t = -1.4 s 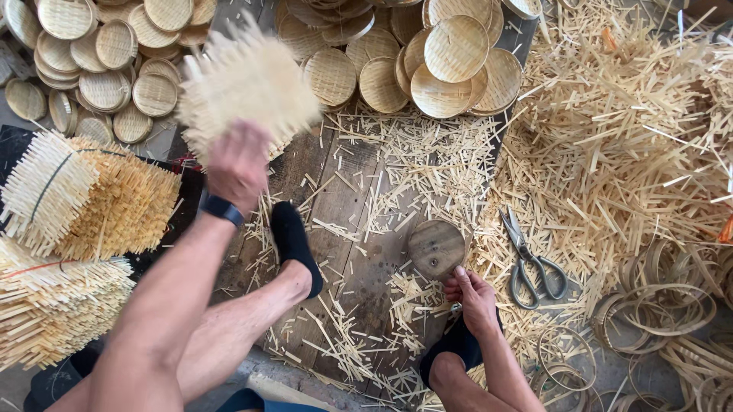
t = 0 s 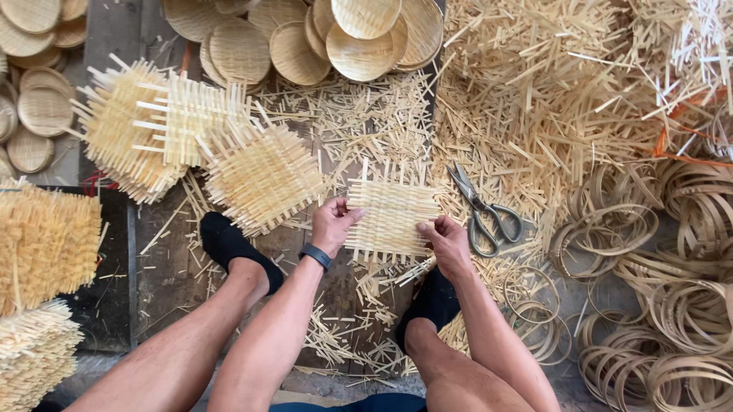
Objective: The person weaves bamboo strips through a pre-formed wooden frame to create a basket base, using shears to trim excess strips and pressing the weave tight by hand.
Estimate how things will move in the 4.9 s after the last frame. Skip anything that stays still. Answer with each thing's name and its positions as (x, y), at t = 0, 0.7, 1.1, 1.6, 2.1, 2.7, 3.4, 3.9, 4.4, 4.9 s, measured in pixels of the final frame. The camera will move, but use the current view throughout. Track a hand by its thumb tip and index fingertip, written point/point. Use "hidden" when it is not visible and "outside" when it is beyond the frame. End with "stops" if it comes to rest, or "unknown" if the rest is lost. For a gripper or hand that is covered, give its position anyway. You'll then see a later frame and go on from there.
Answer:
thin bamboo ring: hidden hidden (618, 247) hidden hidden (419, 290) (415, 254) (407, 231) (396, 229) (398, 218)
left hand: (362, 212)/(356, 203) (366, 208)/(354, 197) (355, 203)/(333, 190) (387, 188)/(389, 189) (415, 208)/(429, 205) (407, 192)/(407, 244) (376, 200)/(386, 218) (392, 216)/(381, 231) (367, 198)/(370, 210) (368, 212)/(366, 207)
right hand: (420, 224)/(424, 224) (430, 221)/(438, 215) (591, 251)/(607, 248) (530, 242)/(519, 242) (475, 241)/(501, 215) (431, 249)/(422, 235) (468, 240)/(445, 243) (429, 222)/(451, 252) (426, 228)/(422, 228) (425, 224)/(435, 216)

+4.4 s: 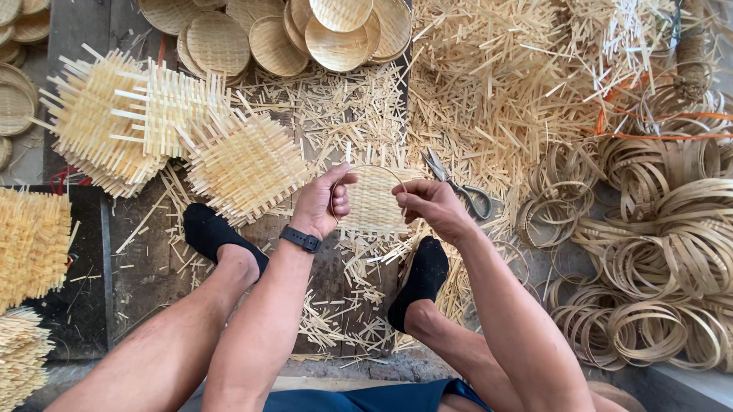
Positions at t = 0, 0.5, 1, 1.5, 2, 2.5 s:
left hand: (344, 166)/(347, 178) (341, 188)/(338, 183) (338, 194)/(337, 186) (338, 197)/(336, 189) stops

